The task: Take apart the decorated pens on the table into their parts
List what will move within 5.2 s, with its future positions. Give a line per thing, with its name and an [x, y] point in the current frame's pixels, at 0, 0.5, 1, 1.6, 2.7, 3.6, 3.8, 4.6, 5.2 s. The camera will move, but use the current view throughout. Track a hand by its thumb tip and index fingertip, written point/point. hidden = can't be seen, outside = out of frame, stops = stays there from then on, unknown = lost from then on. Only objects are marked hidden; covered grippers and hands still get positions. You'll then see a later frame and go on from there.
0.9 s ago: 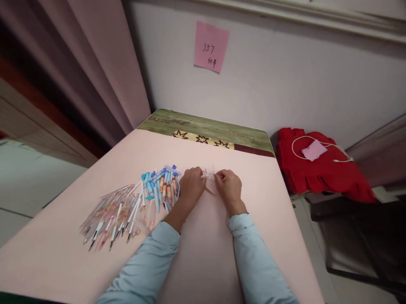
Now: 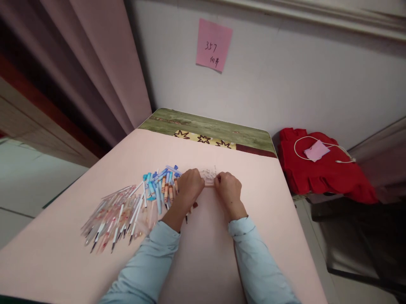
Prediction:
left hand: [199, 179]/[199, 180] [199, 180]/[199, 183] [199, 179]/[199, 181] [198, 176]/[198, 177] [200, 179]/[200, 181] [212, 178]/[209, 181] [209, 177]/[210, 180] [205, 189]/[209, 187] [195, 171]/[196, 170]
right hand: [219, 178]/[219, 181] [231, 176]/[228, 178] [219, 178]/[217, 180] [213, 181]/[213, 183] [212, 180]/[211, 181] [230, 177]/[228, 181] [230, 178]/[226, 178] [228, 178]/[226, 181] [227, 177]/[227, 182]

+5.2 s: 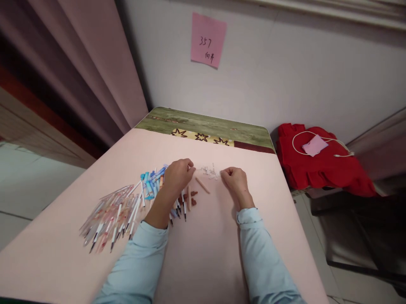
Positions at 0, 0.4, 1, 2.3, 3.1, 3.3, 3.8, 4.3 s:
tan pen tube: [202, 185] [202, 185] [202, 185] [202, 184] [194, 191] [193, 192] [188, 197] [187, 200]
left hand: [193, 169]/[194, 168] [188, 163]/[187, 165] [185, 162]/[184, 164] [120, 255]/[129, 241] [123, 268]/[124, 250] [123, 268]/[123, 249] [124, 266]/[123, 249] [122, 269]/[125, 252]
right hand: [225, 174]/[225, 179] [224, 175]/[223, 177] [221, 175]/[223, 176] [208, 193]/[209, 193] [210, 188]/[201, 193] [209, 188]/[202, 190] [198, 195]/[193, 197] [200, 196]/[194, 196]

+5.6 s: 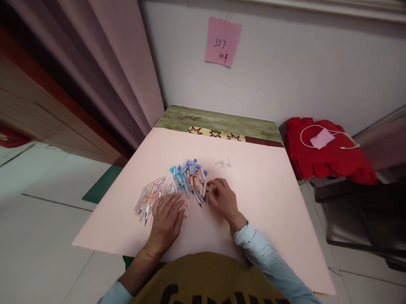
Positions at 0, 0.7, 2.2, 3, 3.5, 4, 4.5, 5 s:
left hand: [181, 211]/[186, 203] [177, 192]/[177, 190] [179, 171]/[183, 169] [192, 157]/[196, 154] [182, 153]/[186, 153] [171, 173]/[174, 169] [172, 169]/[172, 168] [188, 155]/[189, 151]
right hand: [211, 193]/[210, 183] [211, 183]/[210, 179] [199, 168]/[196, 167] [201, 162]/[196, 157] [210, 162]/[206, 160] [215, 193]/[216, 186] [215, 196]/[214, 194] [216, 175]/[215, 173]

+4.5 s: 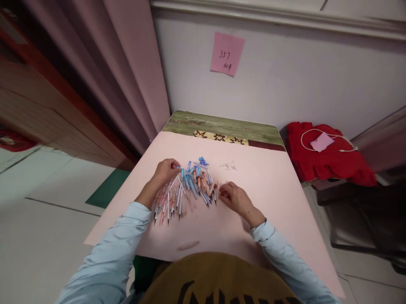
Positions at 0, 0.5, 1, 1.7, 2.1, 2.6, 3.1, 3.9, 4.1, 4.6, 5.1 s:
left hand: [180, 171]/[180, 169] [195, 157]/[196, 153] [194, 159]/[195, 156] [213, 201]/[216, 197] [206, 216]/[209, 215] [190, 244]/[188, 244] [197, 217]/[202, 217] [194, 220]/[204, 215] [202, 211]/[206, 209] [199, 209]/[202, 209] [196, 209]/[203, 207]
right hand: [223, 196]/[222, 195] [223, 176]/[222, 174] [214, 169]/[212, 167] [218, 181]/[218, 179] [215, 180]/[213, 179] [217, 189]/[213, 187] [215, 172]/[214, 171] [207, 203]/[207, 202] [226, 195]/[227, 196] [232, 192]/[234, 190] [216, 189]/[215, 188]

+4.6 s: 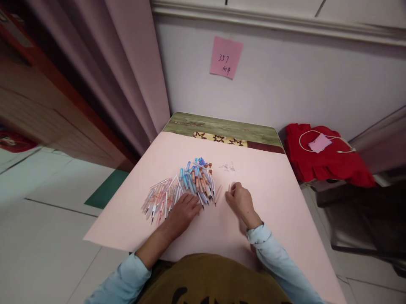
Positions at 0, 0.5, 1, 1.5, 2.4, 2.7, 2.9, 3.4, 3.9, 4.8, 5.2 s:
left hand: [197, 209]/[201, 209] [195, 209]/[201, 207] [218, 201]/[215, 201] [234, 155]/[240, 185] [252, 155]/[255, 184] [254, 175]/[250, 194] [248, 210]/[240, 221] [243, 228]/[237, 234] [208, 171]/[213, 182] [178, 154]/[184, 161] [172, 152]/[179, 159]
right hand: [230, 193]/[232, 190] [214, 189]/[213, 188] [226, 191]/[226, 193] [271, 158]/[255, 184] [280, 160]/[266, 184] [262, 169]/[259, 188] [251, 191]/[248, 197] [239, 202]/[238, 205] [237, 201]/[237, 204] [246, 162]/[246, 163] [243, 166]/[244, 169]

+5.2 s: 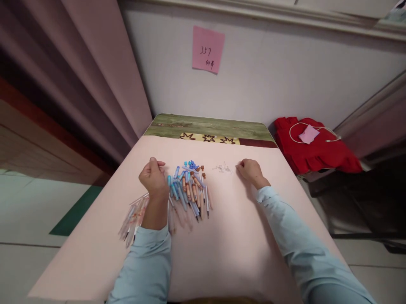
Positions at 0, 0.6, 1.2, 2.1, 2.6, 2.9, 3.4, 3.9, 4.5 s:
lavender pen barrel: hidden [199, 181] [197, 182] [197, 168] [183, 166] [205, 175] [207, 177] [192, 166] [166, 163]
left hand: [153, 157]/[163, 164] [153, 159]/[163, 167] [160, 158]/[168, 167] [198, 166]/[197, 168] [186, 162]/[185, 166] [207, 170]/[206, 173] [203, 168]/[201, 168] [190, 162]/[188, 165] [166, 161]/[165, 162]
right hand: [239, 166]/[240, 169] [228, 176]/[227, 179] [203, 186]/[206, 189] [220, 176]/[216, 185] [225, 174]/[220, 184] [212, 182]/[213, 185] [211, 181]/[212, 183] [214, 180]/[212, 182] [207, 193]/[204, 189]

